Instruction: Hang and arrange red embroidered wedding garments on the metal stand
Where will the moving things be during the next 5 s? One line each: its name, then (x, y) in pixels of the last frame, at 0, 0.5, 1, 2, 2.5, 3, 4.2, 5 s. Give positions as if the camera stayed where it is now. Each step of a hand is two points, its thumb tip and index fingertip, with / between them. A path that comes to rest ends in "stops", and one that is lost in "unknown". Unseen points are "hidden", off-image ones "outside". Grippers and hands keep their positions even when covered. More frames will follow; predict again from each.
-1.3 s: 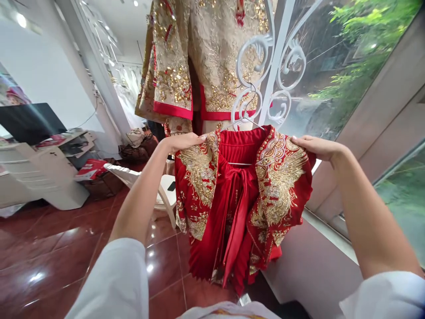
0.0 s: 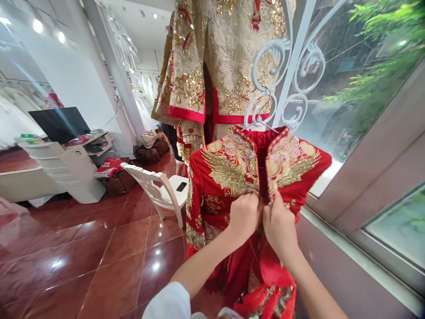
red jacket with gold embroidery: (256, 191) (251, 188) (248, 191) (246, 189) (249, 189) (252, 193) (240, 191) (250, 189)
left hand: (254, 201)/(254, 205) (244, 201)/(246, 199) (225, 230)/(229, 235) (232, 233)/(230, 236) (205, 252)/(206, 252) (205, 264)/(202, 258) (245, 262)/(240, 252) (216, 215)/(201, 209)
right hand: (270, 205)/(269, 188) (251, 204)/(260, 188) (281, 225)/(284, 244) (250, 228)/(248, 224) (279, 277)/(279, 272) (285, 288)/(282, 277) (326, 226)/(330, 207) (262, 230)/(293, 222)

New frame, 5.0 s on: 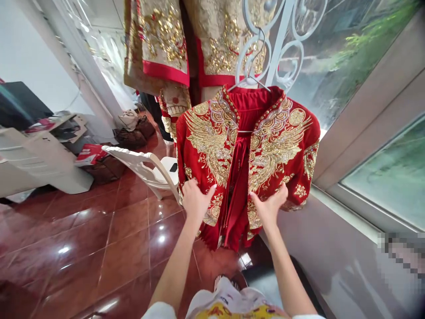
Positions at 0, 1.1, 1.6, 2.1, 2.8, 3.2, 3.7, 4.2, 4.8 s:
left hand: (213, 181)/(198, 178) (232, 181)/(234, 180) (210, 214)/(210, 215) (225, 218)/(223, 220) (236, 218)/(235, 217) (237, 218)/(236, 214) unknown
right hand: (256, 190)/(284, 181) (243, 182)/(241, 183) (259, 219)/(261, 219) (247, 227)/(250, 219) (241, 226)/(247, 228) (242, 227)/(246, 228) (240, 224)/(247, 226) (244, 231)/(248, 243) (253, 218)/(253, 214)

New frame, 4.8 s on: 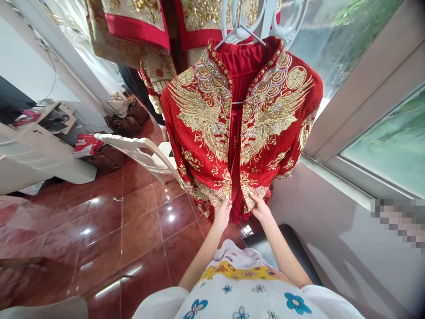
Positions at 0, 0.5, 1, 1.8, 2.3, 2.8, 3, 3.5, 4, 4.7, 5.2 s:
red jacket with gold embroidery: (238, 126) (239, 125) (239, 125) (239, 124) (240, 123) (240, 126) (239, 127) (237, 132) (239, 130) (235, 137) hidden
left hand: (229, 197)/(228, 198) (232, 196)/(230, 193) (229, 196)/(229, 194) (228, 197)/(218, 191) (228, 197)/(223, 193) (231, 200)/(224, 193) (230, 199)/(225, 193) (228, 196)/(220, 190) (233, 197)/(226, 194) (230, 195)/(222, 189) unknown
right hand: (248, 193)/(249, 191) (236, 202)/(239, 193) (235, 202)/(239, 194) (233, 201)/(237, 196) (236, 199)/(233, 203) (230, 196)/(234, 205) (230, 200)/(234, 205) (226, 195)/(230, 198) (230, 199)/(232, 201) (232, 115)/(233, 114) (273, 82)/(272, 86)

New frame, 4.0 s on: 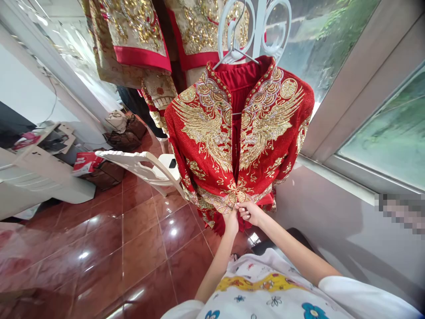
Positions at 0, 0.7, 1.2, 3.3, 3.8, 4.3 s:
red jacket with gold embroidery: (237, 137) (235, 144) hidden (238, 148) (238, 148) (239, 155)
right hand: (236, 206)/(238, 208) (233, 125)/(233, 124) (267, 93)/(267, 97) unknown

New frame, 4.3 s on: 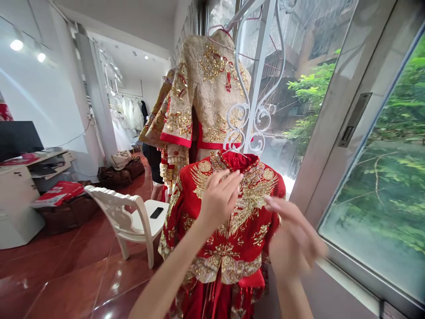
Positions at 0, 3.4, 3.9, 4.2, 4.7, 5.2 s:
red pleated skirt: (216, 297) (225, 218) (230, 225) (232, 224) (231, 227) (231, 227)
left hand: (233, 195)/(245, 179) (211, 200)/(208, 195) (224, 211)/(225, 214) (224, 221)/(224, 225) (219, 221)/(223, 225) (209, 264)/(203, 274)

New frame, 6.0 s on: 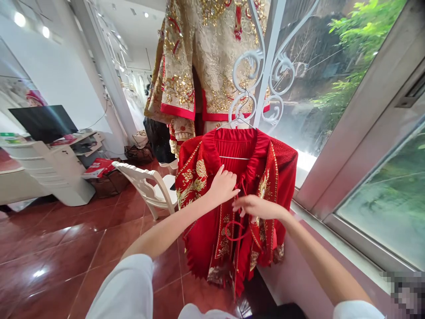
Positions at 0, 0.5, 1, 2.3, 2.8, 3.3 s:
red pleated skirt: (234, 206) (234, 210) (233, 211) (235, 205) (229, 221) (224, 236)
left hand: (239, 195)/(238, 189) (228, 203)/(224, 203) (231, 207)/(227, 209) (180, 146)/(187, 142) unknown
right hand: (251, 219)/(234, 217) (232, 202)/(232, 207) (232, 206)/(232, 213) (283, 150)/(280, 147) unknown

